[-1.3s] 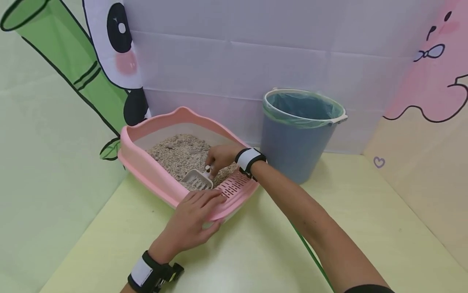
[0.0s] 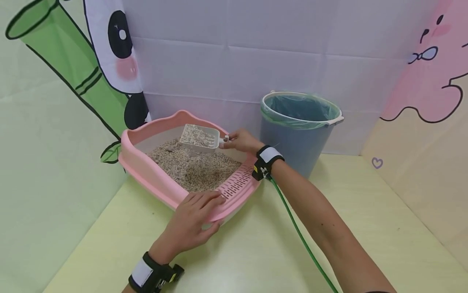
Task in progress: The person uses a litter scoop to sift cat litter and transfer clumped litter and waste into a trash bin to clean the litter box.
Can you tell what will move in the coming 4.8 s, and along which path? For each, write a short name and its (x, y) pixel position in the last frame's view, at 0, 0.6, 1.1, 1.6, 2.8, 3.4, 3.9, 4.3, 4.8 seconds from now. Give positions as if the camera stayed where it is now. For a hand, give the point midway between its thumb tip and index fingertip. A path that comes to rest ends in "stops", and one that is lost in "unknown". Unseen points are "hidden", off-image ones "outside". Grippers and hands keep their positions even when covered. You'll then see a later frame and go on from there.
white slotted litter scoop: (203, 138) (200, 127) (196, 114) (195, 119) (204, 130) (267, 87) (307, 107) (303, 88) hidden
right hand: (215, 148) (210, 140) (202, 133) (204, 135) (223, 136) (285, 100) (325, 100) (320, 91) unknown

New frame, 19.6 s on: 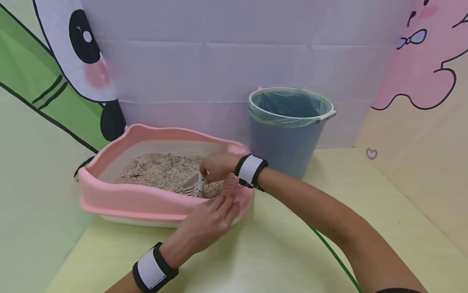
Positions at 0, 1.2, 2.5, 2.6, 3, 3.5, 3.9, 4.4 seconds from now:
white slotted litter scoop: (195, 185) (163, 182) (151, 142) (149, 135) (150, 109) (159, 95) (188, 144) hidden
right hand: (199, 183) (164, 183) (168, 149) (167, 144) (169, 127) (176, 117) (202, 142) unknown

